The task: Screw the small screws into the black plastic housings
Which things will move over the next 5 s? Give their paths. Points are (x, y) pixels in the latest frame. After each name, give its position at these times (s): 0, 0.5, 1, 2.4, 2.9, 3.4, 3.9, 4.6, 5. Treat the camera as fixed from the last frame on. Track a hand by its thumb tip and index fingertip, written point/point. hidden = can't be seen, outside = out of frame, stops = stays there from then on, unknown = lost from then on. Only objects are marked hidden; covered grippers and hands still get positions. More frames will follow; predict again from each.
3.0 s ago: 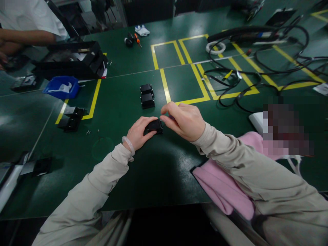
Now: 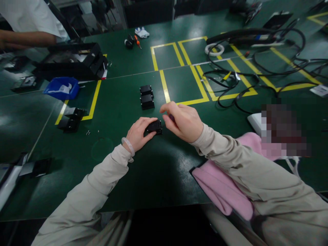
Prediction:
purple-handled screwdriver: (170, 118) (170, 118) (168, 118) (171, 117) (172, 117) (175, 117) (179, 108) (174, 112) (172, 104)
small silver screw: hidden hidden hidden hidden hidden hidden (146, 121) (94, 132) (94, 132)
left hand: (155, 131)/(157, 119) (155, 131)/(157, 119) (156, 131)/(157, 119) (160, 128)/(159, 127) (160, 127)/(160, 125) (161, 127)/(159, 125) (144, 123)/(141, 123) (93, 132)/(93, 135) (102, 125)/(99, 123)
right hand: (164, 116)/(160, 112) (163, 116)/(159, 112) (160, 116)/(159, 113) (163, 115)/(159, 112) (164, 115)/(159, 113) (166, 114)/(161, 113) (184, 97)/(174, 98) (175, 101)/(171, 103) (170, 98)/(174, 97)

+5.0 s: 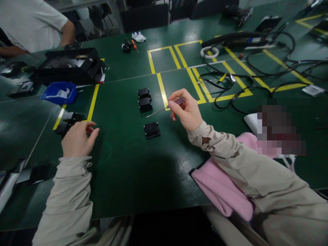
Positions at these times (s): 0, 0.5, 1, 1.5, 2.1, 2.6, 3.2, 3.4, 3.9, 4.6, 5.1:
black plastic housing: (152, 130) (152, 129) (157, 134) (157, 134) (157, 134) (156, 134) (146, 129) stops
purple-handled screwdriver: (169, 107) (174, 104) (172, 113) (171, 114) (170, 115) (170, 114) (167, 116) stops
left hand: (100, 129)/(97, 127) (154, 134)/(152, 122) (161, 138)/(162, 127) (161, 138)/(163, 127) (162, 138)/(162, 127) (158, 137)/(158, 128) (149, 132)/(151, 123) (149, 132)/(151, 123) (153, 132)/(152, 121) stops
right hand: (167, 101)/(171, 100) (167, 102)/(172, 104) (163, 109)/(168, 112) (162, 111)/(167, 113) (156, 114)/(164, 115) (163, 112)/(164, 109) (167, 112)/(164, 113) (168, 110)/(168, 112) (163, 108)/(168, 115) (166, 108)/(165, 110) (167, 107)/(166, 109)

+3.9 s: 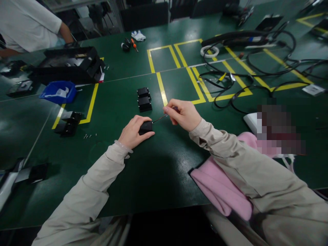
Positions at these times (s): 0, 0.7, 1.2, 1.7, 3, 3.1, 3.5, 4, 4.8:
right hand: (163, 107)/(167, 114) (165, 108)/(165, 109) stops

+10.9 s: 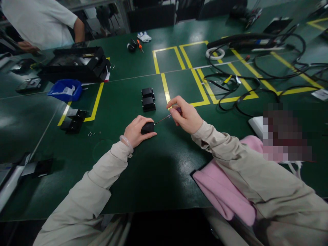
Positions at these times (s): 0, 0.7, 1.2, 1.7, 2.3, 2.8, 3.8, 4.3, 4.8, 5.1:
right hand: (170, 110)/(168, 110) (169, 108)/(169, 110) (170, 109)/(168, 108) (169, 109)/(169, 110) (169, 110)/(170, 111) (168, 108)/(170, 110) (170, 112)/(171, 113) (170, 114)/(170, 115) (172, 114)/(170, 114) (170, 115)/(171, 118)

